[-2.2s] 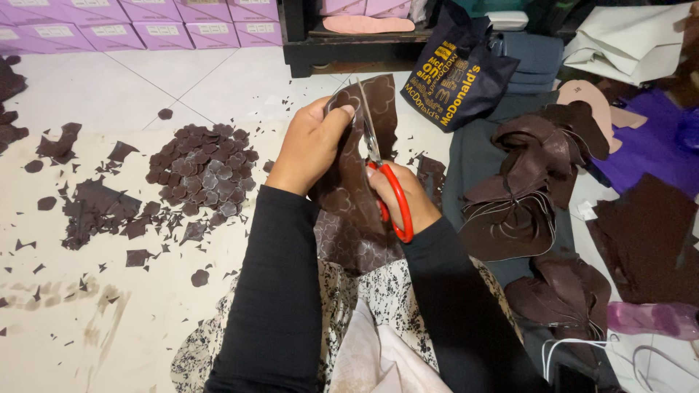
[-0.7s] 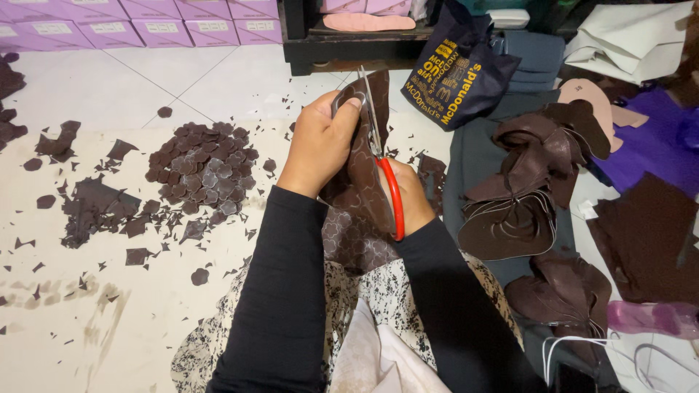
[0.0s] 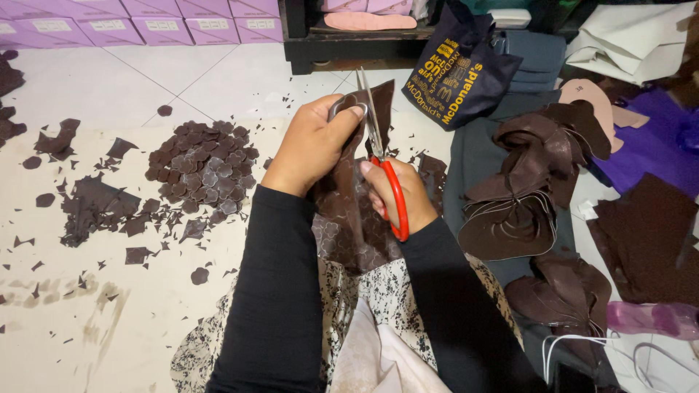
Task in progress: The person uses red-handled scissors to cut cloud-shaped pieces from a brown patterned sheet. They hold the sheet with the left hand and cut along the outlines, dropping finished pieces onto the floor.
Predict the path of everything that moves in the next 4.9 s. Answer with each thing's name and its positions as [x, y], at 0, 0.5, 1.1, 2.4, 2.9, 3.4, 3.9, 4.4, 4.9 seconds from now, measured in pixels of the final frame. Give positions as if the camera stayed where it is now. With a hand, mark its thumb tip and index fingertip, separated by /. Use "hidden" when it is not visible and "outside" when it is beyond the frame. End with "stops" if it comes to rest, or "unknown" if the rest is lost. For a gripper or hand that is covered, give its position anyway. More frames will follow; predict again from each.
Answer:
red-handled scissors: [381, 162] [383, 165] [406, 160] [514, 47] [409, 101] [399, 107] [411, 132] [413, 238] [414, 235]
brown sheet with traced cloud shapes: [349, 158] [339, 172] [363, 174] outside outside outside outside [362, 106] [359, 107]
left hand: [359, 110]/[356, 128] [357, 127]/[360, 140] [377, 134]/[368, 141] [423, 42]/[418, 25] [362, 27]/[354, 12] [363, 37]/[355, 17] [384, 64]/[373, 43] [384, 178]/[383, 165] [387, 177]/[382, 163]
right hand: [364, 164]/[372, 183] [368, 169]/[377, 189] [371, 178]/[378, 169] [456, 53]/[457, 55] [377, 124]/[389, 128] [371, 128]/[377, 135] [382, 147]/[387, 158] [387, 249]/[389, 256] [393, 246]/[399, 254]

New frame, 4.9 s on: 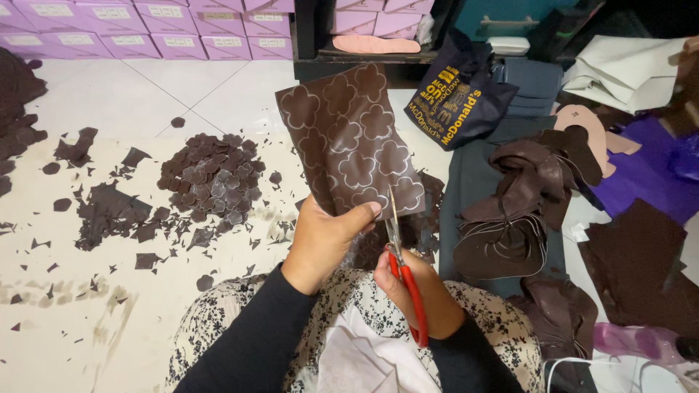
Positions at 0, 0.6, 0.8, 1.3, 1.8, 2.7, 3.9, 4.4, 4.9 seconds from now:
brown sheet with traced cloud shapes: [349, 142] [342, 139] [340, 137] [345, 140] [349, 140] [350, 143] [363, 152] [365, 159] [353, 185]
left hand: [373, 207]/[369, 193] [374, 206]/[371, 191] [372, 207]/[370, 191] [370, 206]/[369, 196] [370, 202]/[366, 186] [368, 203]/[366, 189] [366, 202]/[365, 191] [372, 206]/[371, 199] [341, 198]/[352, 198]
right hand: [378, 271]/[385, 277] [389, 263]/[384, 280] [387, 264]/[386, 282] [384, 263]/[392, 282] [385, 259]/[383, 276] [384, 258]/[391, 283] [383, 261]/[390, 282] [385, 254]/[388, 283] [388, 260]/[398, 285]

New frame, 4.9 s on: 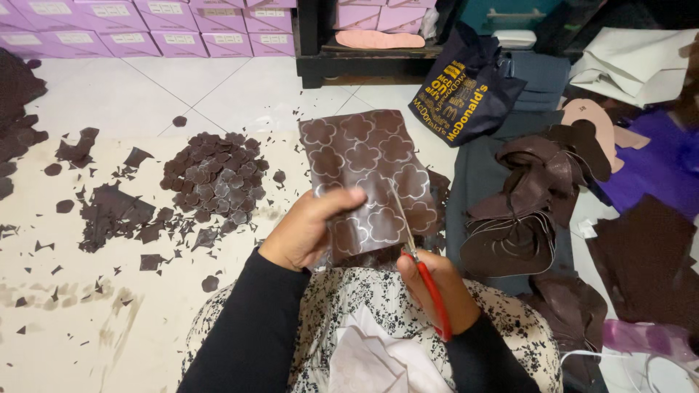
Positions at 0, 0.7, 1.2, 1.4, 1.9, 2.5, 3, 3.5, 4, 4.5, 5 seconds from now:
brown sheet with traced cloud shapes: [367, 181] [379, 166] [373, 164] [377, 168] [385, 175] [389, 186] [380, 182] [377, 198] [374, 194] [377, 201] [383, 214]
left hand: [355, 195]/[366, 194] [388, 201]/[388, 190] [384, 198]/[387, 191] [386, 204]/[389, 198] [390, 210]/[393, 201] [391, 209]/[387, 199] [383, 204]/[382, 194] [381, 203]/[378, 191] [380, 201]/[373, 176] [382, 204]/[384, 186] [384, 205]/[384, 189]
right hand: [403, 260]/[412, 286] [403, 256]/[401, 283] [396, 255]/[400, 283] [399, 256]/[400, 281] [404, 257]/[406, 285] [390, 264]/[395, 274] [398, 259]/[404, 279] [396, 258]/[396, 278] [396, 267]/[393, 278] [397, 256]/[400, 279] [397, 255]/[395, 274]

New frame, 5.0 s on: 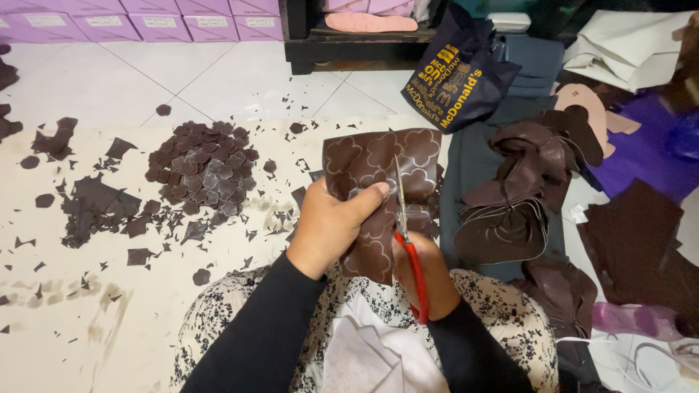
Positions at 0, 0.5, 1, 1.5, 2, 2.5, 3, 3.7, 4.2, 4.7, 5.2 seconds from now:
red-handled scissors: [405, 236] [411, 229] [394, 189] [391, 208] [398, 216] [398, 220] [401, 219] [412, 218] [396, 229] [409, 229] [399, 213]
brown sheet with traced cloud shapes: [380, 199] [378, 194] [364, 161] [365, 175] [371, 190] [371, 192] [375, 197] [375, 206] [370, 218] [377, 237] [380, 235]
left hand: [381, 189]/[380, 174] [374, 185]/[376, 186] [371, 137]/[369, 138] [367, 154]/[367, 147] [373, 167]/[375, 158] [371, 165]/[373, 160] [376, 170]/[378, 165] [328, 153]/[355, 152] [368, 168]/[371, 175] [377, 173]/[380, 179] [374, 172]/[375, 180]
right hand: [394, 241]/[392, 261] [403, 239]/[387, 244] [388, 206]/[373, 210] [379, 219]/[369, 225] [385, 219]/[368, 221] [376, 237]/[367, 228] [377, 236]/[370, 228] [396, 224]/[376, 219] [387, 238]/[369, 244] [394, 228]/[377, 229] [382, 245]/[371, 233]

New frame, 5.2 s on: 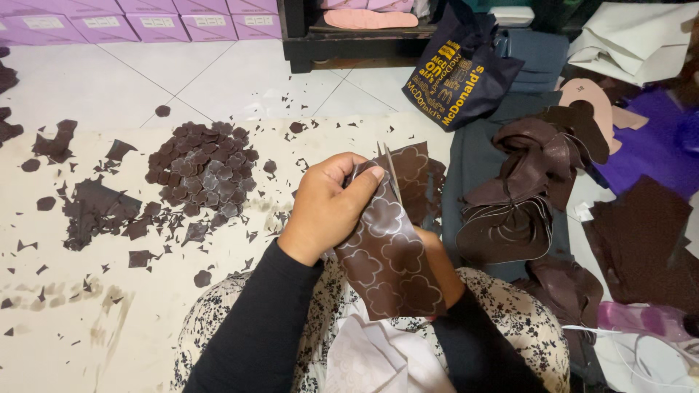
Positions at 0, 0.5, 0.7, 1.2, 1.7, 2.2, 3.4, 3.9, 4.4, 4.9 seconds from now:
red-handled scissors: [404, 214] [403, 236] [403, 237] [399, 229] [435, 203] [446, 191] [400, 222] stops
brown sheet with traced cloud shapes: [384, 238] [360, 236] [355, 239] [353, 238] [370, 221] [364, 124] [347, 115] [348, 112] [367, 123] [374, 130]
left hand: [378, 172]/[379, 180] [368, 179]/[367, 185] [367, 182]/[368, 187] [371, 188]/[370, 192] [359, 169]/[363, 148] [364, 163]/[368, 147] [362, 161]/[365, 144] [361, 158]/[364, 137] [372, 170]/[376, 153] [376, 174]/[381, 153]
right hand: [386, 248]/[374, 235] [401, 246]/[390, 249] [392, 242]/[399, 260] [388, 229]/[400, 261] [397, 221]/[390, 209] [411, 204]/[413, 207] [390, 222]/[387, 250] [389, 225]/[394, 253] [393, 226]/[390, 248] [394, 228]/[388, 250]

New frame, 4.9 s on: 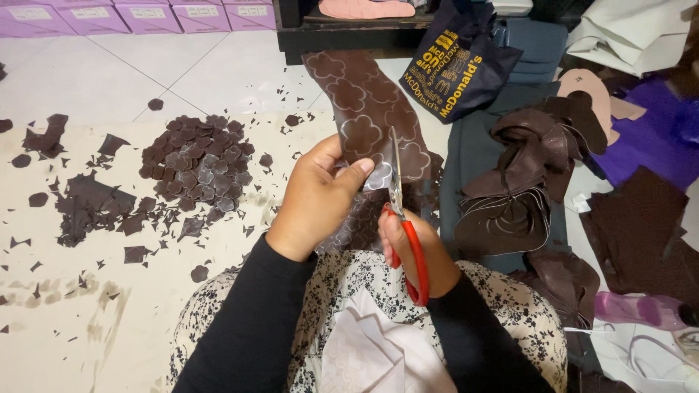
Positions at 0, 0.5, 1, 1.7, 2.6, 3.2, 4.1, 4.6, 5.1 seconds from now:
brown sheet with traced cloud shapes: [369, 118] [368, 128] [364, 120] [374, 129] [375, 132] [383, 140] [380, 138] [376, 137] [384, 140]
left hand: [372, 163]/[377, 141] [363, 154]/[364, 135] [367, 157]/[368, 137] [374, 162]/[373, 132] [375, 160]/[375, 133] [381, 167]/[379, 136] [377, 161]/[374, 128] [371, 158]/[368, 128] [379, 163]/[376, 132]

